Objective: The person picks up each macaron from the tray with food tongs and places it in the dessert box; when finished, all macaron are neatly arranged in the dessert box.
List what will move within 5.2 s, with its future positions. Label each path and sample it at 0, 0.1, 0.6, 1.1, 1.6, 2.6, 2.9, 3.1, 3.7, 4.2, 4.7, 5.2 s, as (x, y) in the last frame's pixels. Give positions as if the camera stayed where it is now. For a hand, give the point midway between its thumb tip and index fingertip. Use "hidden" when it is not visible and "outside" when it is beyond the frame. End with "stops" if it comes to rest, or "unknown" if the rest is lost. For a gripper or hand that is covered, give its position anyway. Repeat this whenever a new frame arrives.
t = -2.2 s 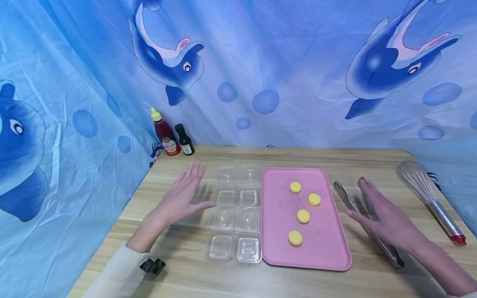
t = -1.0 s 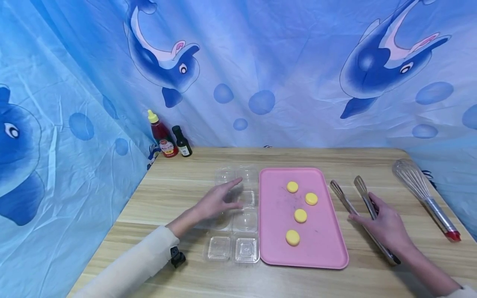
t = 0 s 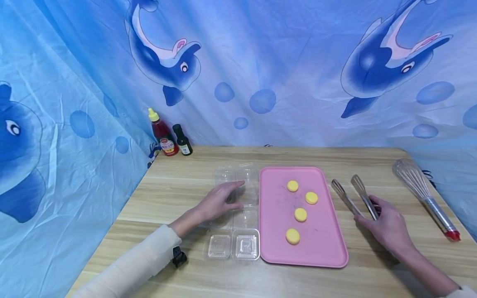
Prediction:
metal food tongs: (366, 214) (366, 213) (362, 206) (342, 200) (331, 201) (324, 200) (324, 200) (323, 198) (305, 191) (285, 195) (279, 195) (279, 196)
yellow macaron: (293, 185) (293, 185) (293, 185) (293, 185) (293, 185) (293, 185) (293, 185) (293, 183) (273, 181) (252, 189) (247, 192) (247, 192)
right hand: (363, 207) (362, 207) (355, 202) (337, 202) (325, 203) (317, 201) (318, 200) (318, 199) (296, 193) (275, 197) (269, 199) (269, 200)

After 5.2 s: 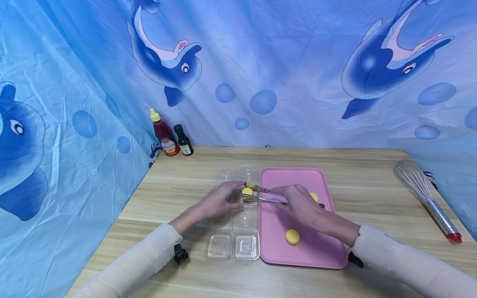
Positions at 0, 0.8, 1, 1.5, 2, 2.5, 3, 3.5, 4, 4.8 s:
metal food tongs: (279, 196) (279, 197) (279, 197) (289, 193) (311, 187) (331, 193) (343, 205) (348, 211) stops
left hand: (240, 195) (240, 195) (240, 194) (239, 195) (227, 187) (216, 190) stops
right hand: (269, 200) (268, 199) (269, 199) (280, 196) (304, 191) (328, 196) (339, 207) (344, 214) (347, 215) (348, 212)

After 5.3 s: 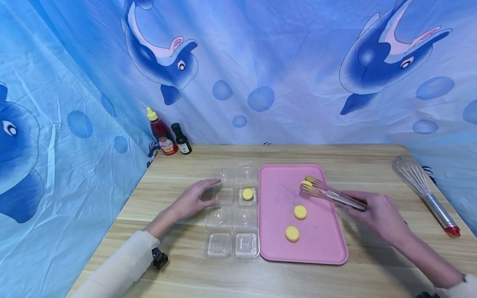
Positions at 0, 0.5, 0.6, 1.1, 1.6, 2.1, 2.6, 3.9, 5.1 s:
metal food tongs: (346, 199) (323, 192) (316, 191) (280, 189) (258, 191) (254, 191) (254, 191) (278, 187) (338, 214)
yellow macaron: (307, 185) (284, 181) (279, 180) (245, 185) (226, 190) stops
left hand: (215, 192) (215, 192) (215, 192) (215, 192) (215, 193) (216, 193) (215, 193) (216, 192) (236, 230)
right hand: (342, 202) (318, 196) (311, 194) (273, 193) (250, 195) (248, 194) (249, 194) (272, 190) (328, 218)

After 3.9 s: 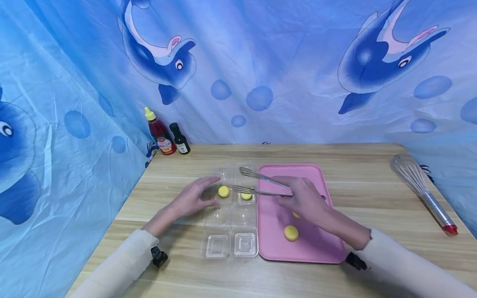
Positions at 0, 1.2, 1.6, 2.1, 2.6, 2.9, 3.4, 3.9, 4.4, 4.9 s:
metal food tongs: (277, 187) (336, 214) (341, 217) (343, 218) (343, 216) (341, 215) (326, 215) (300, 226) (294, 232) (290, 234)
yellow macaron: (297, 214) (297, 214) (297, 214) (299, 211) (299, 210) (297, 208) (281, 211) (257, 227) (249, 237) (246, 239)
left hand: (215, 191) (234, 230) (236, 244) stops
right hand: (271, 190) (327, 218) (332, 220) (335, 221) (335, 221) (333, 219) (319, 221) (294, 232) (287, 238) (284, 238)

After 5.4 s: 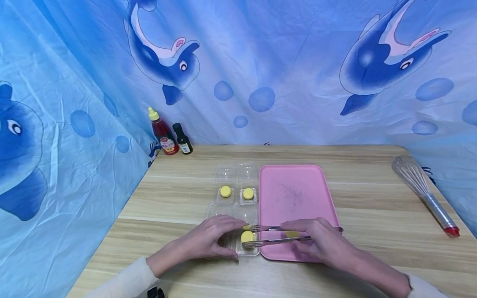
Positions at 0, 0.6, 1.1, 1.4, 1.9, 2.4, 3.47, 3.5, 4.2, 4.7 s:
metal food tongs: (291, 233) (291, 233) (302, 229) (315, 228) (334, 234) (339, 236) (339, 235) (339, 235) (320, 227) (289, 229)
yellow macaron: (292, 234) (292, 234) (292, 234) (292, 234) (292, 234) (292, 234) (292, 231) (292, 231) (274, 224) (247, 232)
left hand: (239, 244) (239, 243) (239, 243) (230, 234) (210, 238) (209, 244) stops
right hand: (285, 238) (286, 237) (296, 233) (308, 232) (325, 238) (328, 240) (330, 240) (330, 240) (313, 231) (283, 233)

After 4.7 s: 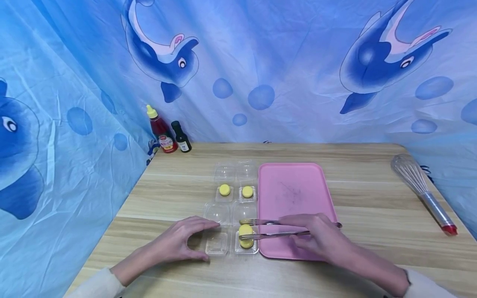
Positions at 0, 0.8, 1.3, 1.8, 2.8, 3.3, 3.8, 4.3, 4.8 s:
metal food tongs: (288, 228) (258, 234) (255, 234) (253, 235) (254, 233) (268, 223) (307, 197) (350, 191) (362, 203)
yellow macaron: (246, 231) (218, 242) (216, 242) stops
right hand: (283, 232) (250, 238) (248, 237) (247, 237) (247, 236) (261, 228) (303, 202) (346, 192) (361, 200)

